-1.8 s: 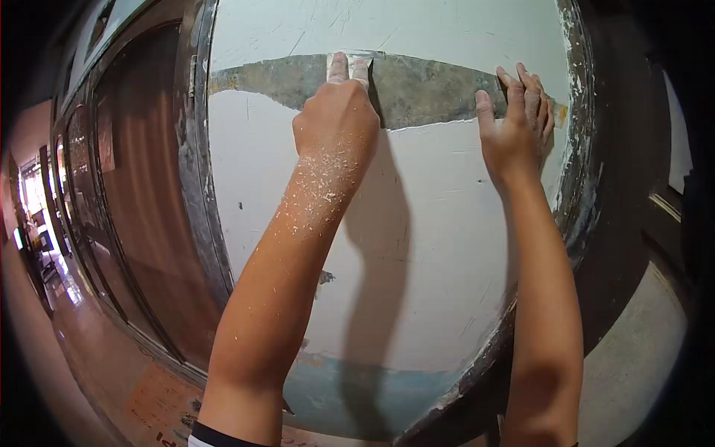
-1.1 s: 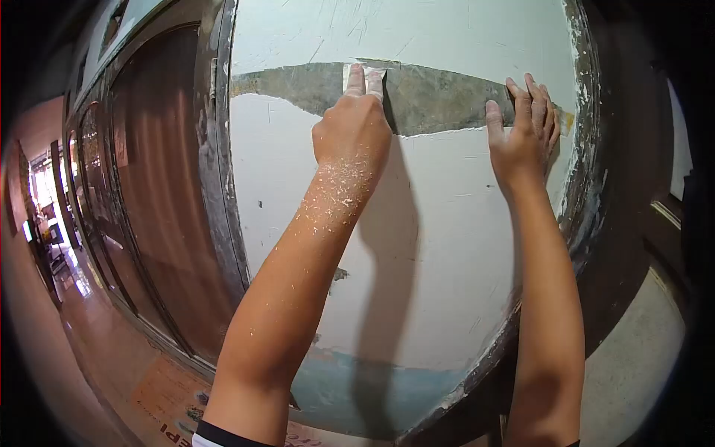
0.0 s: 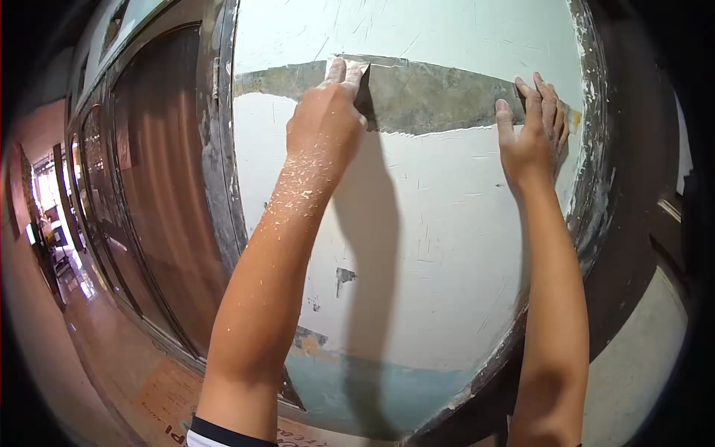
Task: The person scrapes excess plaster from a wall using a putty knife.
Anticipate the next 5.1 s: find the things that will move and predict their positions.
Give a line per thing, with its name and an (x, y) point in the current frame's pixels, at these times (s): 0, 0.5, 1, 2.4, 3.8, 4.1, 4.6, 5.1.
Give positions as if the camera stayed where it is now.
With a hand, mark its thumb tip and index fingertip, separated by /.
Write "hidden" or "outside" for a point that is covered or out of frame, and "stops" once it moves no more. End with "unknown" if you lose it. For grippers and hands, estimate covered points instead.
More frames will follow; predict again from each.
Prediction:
putty knife with yellow handle: (347, 78) (340, 77) (327, 75) (296, 83) (268, 80) (265, 82) (259, 88) (251, 87)
left hand: (338, 102)/(351, 75) (335, 108)/(346, 70) (320, 107)/(334, 74) (283, 116)/(299, 76) (260, 109)/(275, 79) (257, 111)/(269, 80) (249, 115)/(263, 81) (243, 113)/(258, 79)
right hand: (501, 103)/(517, 80) (502, 104)/(517, 81) (502, 105)/(516, 82) (505, 106)/(520, 83) (409, 73)/(429, 39) stops

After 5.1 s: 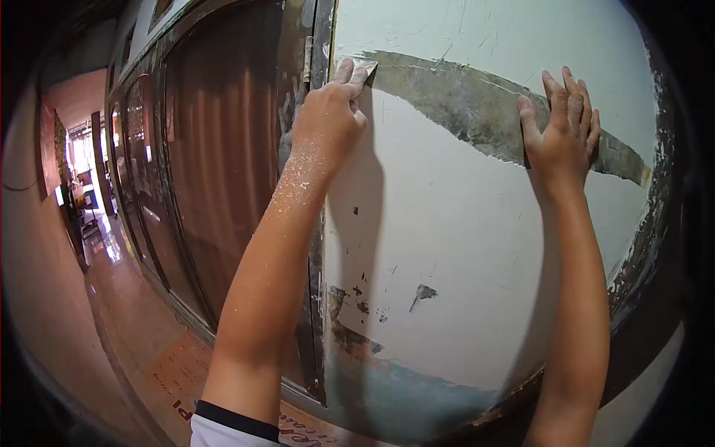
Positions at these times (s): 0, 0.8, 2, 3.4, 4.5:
putty knife with yellow handle: (355, 77) (337, 73) (344, 71) (346, 71) (352, 69)
left hand: (345, 104)/(363, 70) (326, 95)/(345, 64) (337, 94)/(350, 63) (337, 95)/(355, 65) (344, 90)/(357, 77)

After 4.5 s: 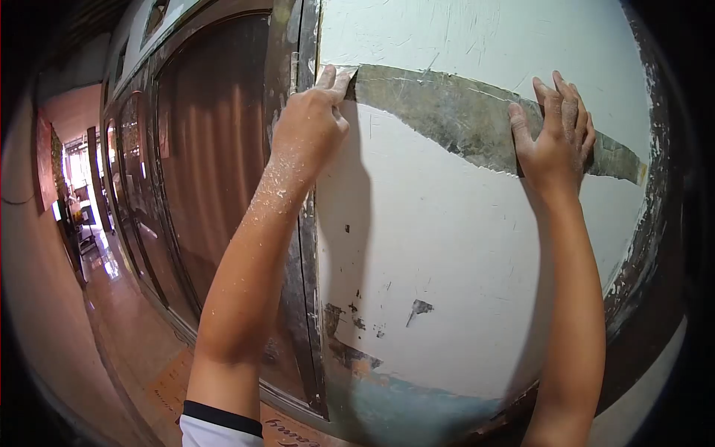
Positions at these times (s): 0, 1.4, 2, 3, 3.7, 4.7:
putty knife with yellow handle: (337, 84) (353, 82) (380, 94) (417, 88) (410, 85) (390, 86)
left hand: (330, 106)/(344, 92) (349, 114)/(356, 96) (372, 119)/(383, 87) (407, 133)/(417, 103) (402, 117)/(418, 85) (382, 114)/(389, 106)

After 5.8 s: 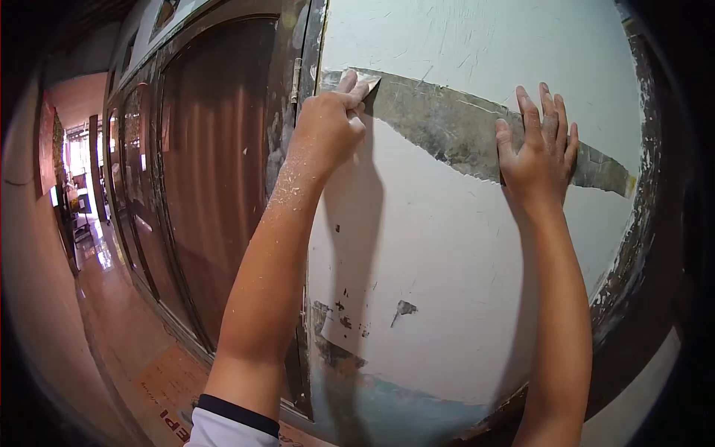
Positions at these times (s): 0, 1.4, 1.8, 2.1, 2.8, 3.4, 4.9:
putty knife with yellow handle: (360, 89) (336, 91) (328, 83) (326, 81) (346, 85) (440, 118) (630, 191)
left hand: (346, 110)/(364, 84) (322, 113)/(339, 84) (317, 103)/(335, 76) (314, 106)/(336, 78) (332, 110)/(346, 92) (442, 94)/(434, 79) (472, 238)/(482, 109)
right hand: (506, 124)/(521, 90) (506, 123)/(522, 91) (508, 124)/(522, 92) (507, 124)/(522, 91) (508, 124)/(522, 92) (474, 129)/(483, 136) (632, 207)/(628, 194)

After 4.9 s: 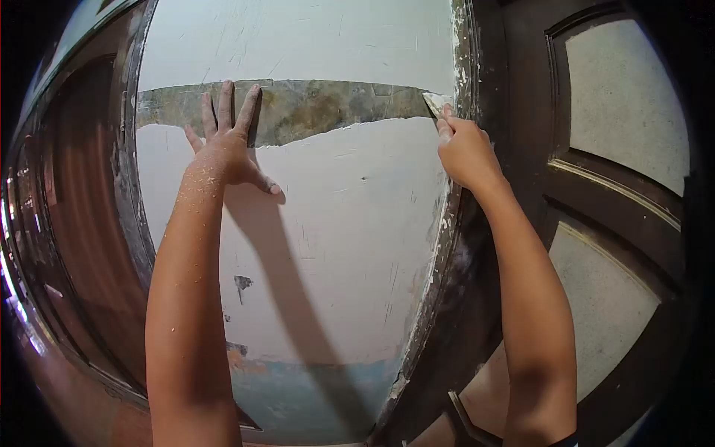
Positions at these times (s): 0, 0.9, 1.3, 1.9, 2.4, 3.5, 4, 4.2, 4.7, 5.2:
left hand: (268, 201)/(255, 88) (266, 204)/(254, 92) (251, 220)/(253, 109) (253, 220)/(249, 108) unknown
right hand: (444, 122)/(444, 114) (444, 122)/(447, 114) (442, 121)/(446, 113) (441, 120)/(443, 111) (440, 120)/(447, 109) (439, 116)/(445, 108) (441, 119)/(448, 116) (437, 120)/(444, 119) (431, 115)/(441, 103) (430, 109)/(437, 108)

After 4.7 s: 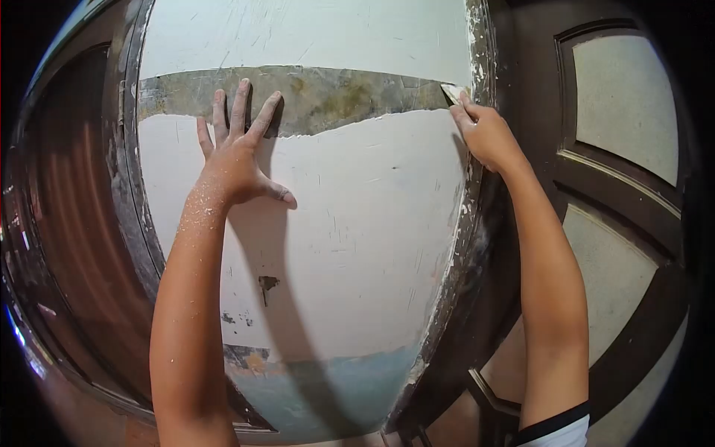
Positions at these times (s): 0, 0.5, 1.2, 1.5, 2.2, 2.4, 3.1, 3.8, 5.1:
putty knife with yellow handle: (458, 98) (457, 97) (452, 95) (451, 94) (440, 94) (437, 93) (428, 94) (420, 90) (399, 88)
right hand: (456, 108)/(460, 97) (455, 102)/(457, 101) (447, 101)/(451, 95) (445, 103)/(447, 107) (435, 102)/(437, 104) (429, 98)/(436, 89) (420, 98)/(425, 92) (411, 98)/(415, 94) (389, 90)/(396, 93)

